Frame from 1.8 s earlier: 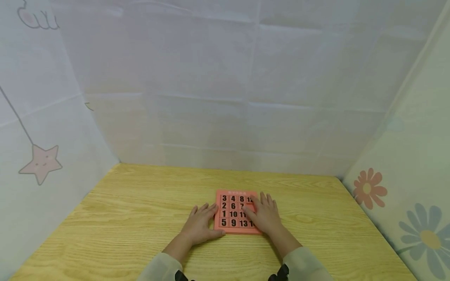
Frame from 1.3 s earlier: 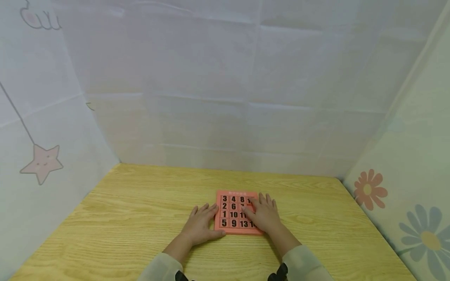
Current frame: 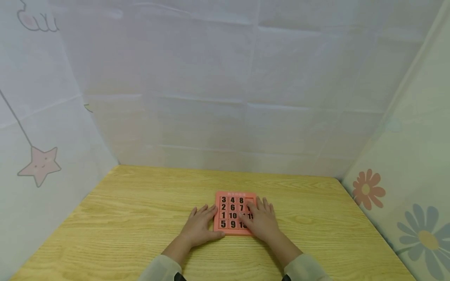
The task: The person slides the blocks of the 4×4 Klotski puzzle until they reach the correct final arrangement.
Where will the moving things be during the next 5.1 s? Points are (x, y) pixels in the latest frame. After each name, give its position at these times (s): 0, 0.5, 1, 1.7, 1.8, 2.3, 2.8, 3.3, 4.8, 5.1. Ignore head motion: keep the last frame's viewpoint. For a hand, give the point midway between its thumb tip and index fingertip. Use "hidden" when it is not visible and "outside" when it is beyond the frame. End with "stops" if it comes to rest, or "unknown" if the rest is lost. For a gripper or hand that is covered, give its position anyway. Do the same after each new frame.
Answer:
right hand: (237, 208) (228, 205) (228, 205) (234, 205) (235, 206) (235, 206) (224, 205) (218, 205) (227, 205) (227, 206)

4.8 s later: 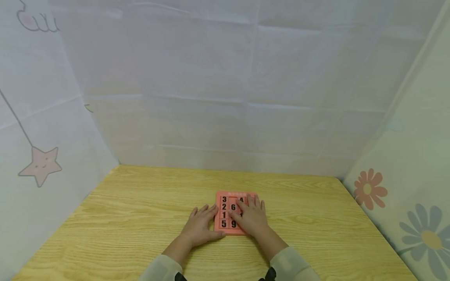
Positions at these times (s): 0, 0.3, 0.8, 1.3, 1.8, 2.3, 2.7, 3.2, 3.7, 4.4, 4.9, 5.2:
pink number 3 tile: (224, 200) (224, 200) (224, 200) (225, 199) (228, 199) (231, 199) stops
right hand: (228, 205) (228, 206) (217, 205) (213, 202) (214, 203) (218, 204) (219, 204) (221, 206) (221, 211) (218, 212) (218, 208) (218, 206)

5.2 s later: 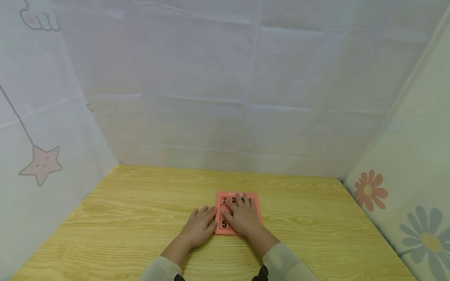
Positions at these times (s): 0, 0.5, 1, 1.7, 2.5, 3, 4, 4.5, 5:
right hand: (218, 207) (219, 206) (220, 216) (218, 223) (219, 217) (219, 214) (219, 224) (219, 229) (219, 227)

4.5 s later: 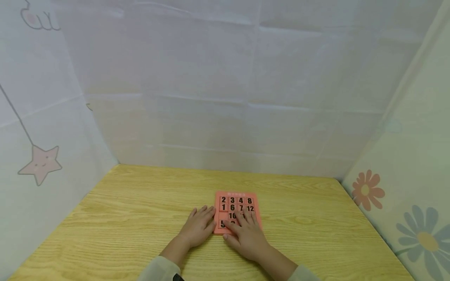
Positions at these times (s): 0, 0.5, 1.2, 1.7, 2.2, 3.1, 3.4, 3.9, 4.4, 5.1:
pink number 9 tile: (233, 224) (233, 224) (233, 224) hidden hidden (232, 224) (229, 224) (224, 225) stops
right hand: (218, 228) (217, 227) (214, 229) (215, 223) (216, 222) (229, 227) (226, 228) (221, 228) (220, 228) (233, 227)

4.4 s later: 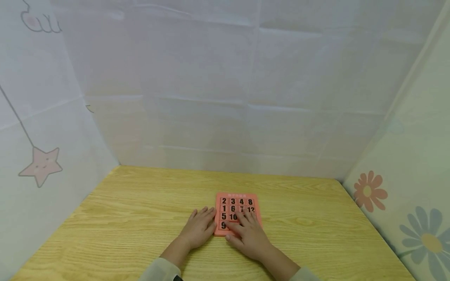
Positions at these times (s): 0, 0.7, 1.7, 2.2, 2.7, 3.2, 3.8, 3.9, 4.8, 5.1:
pink number 13 tile: hidden (242, 226) (238, 226) (233, 226) stops
right hand: (220, 229) (234, 228) (234, 230) (228, 231) (227, 230) (235, 229) (247, 229) (249, 229) (246, 231) (242, 231)

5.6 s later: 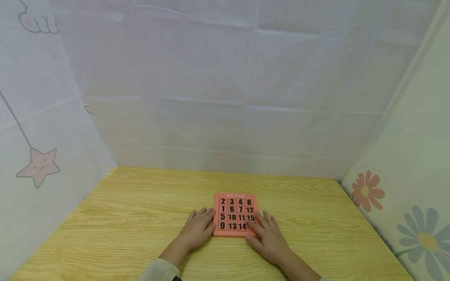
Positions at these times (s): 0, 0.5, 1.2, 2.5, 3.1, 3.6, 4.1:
pink number 15 tile: (251, 218) (250, 218) (251, 218) (251, 227) stops
right hand: (240, 229) (242, 220) (242, 219) (243, 229) (244, 224) (242, 214) (240, 214)

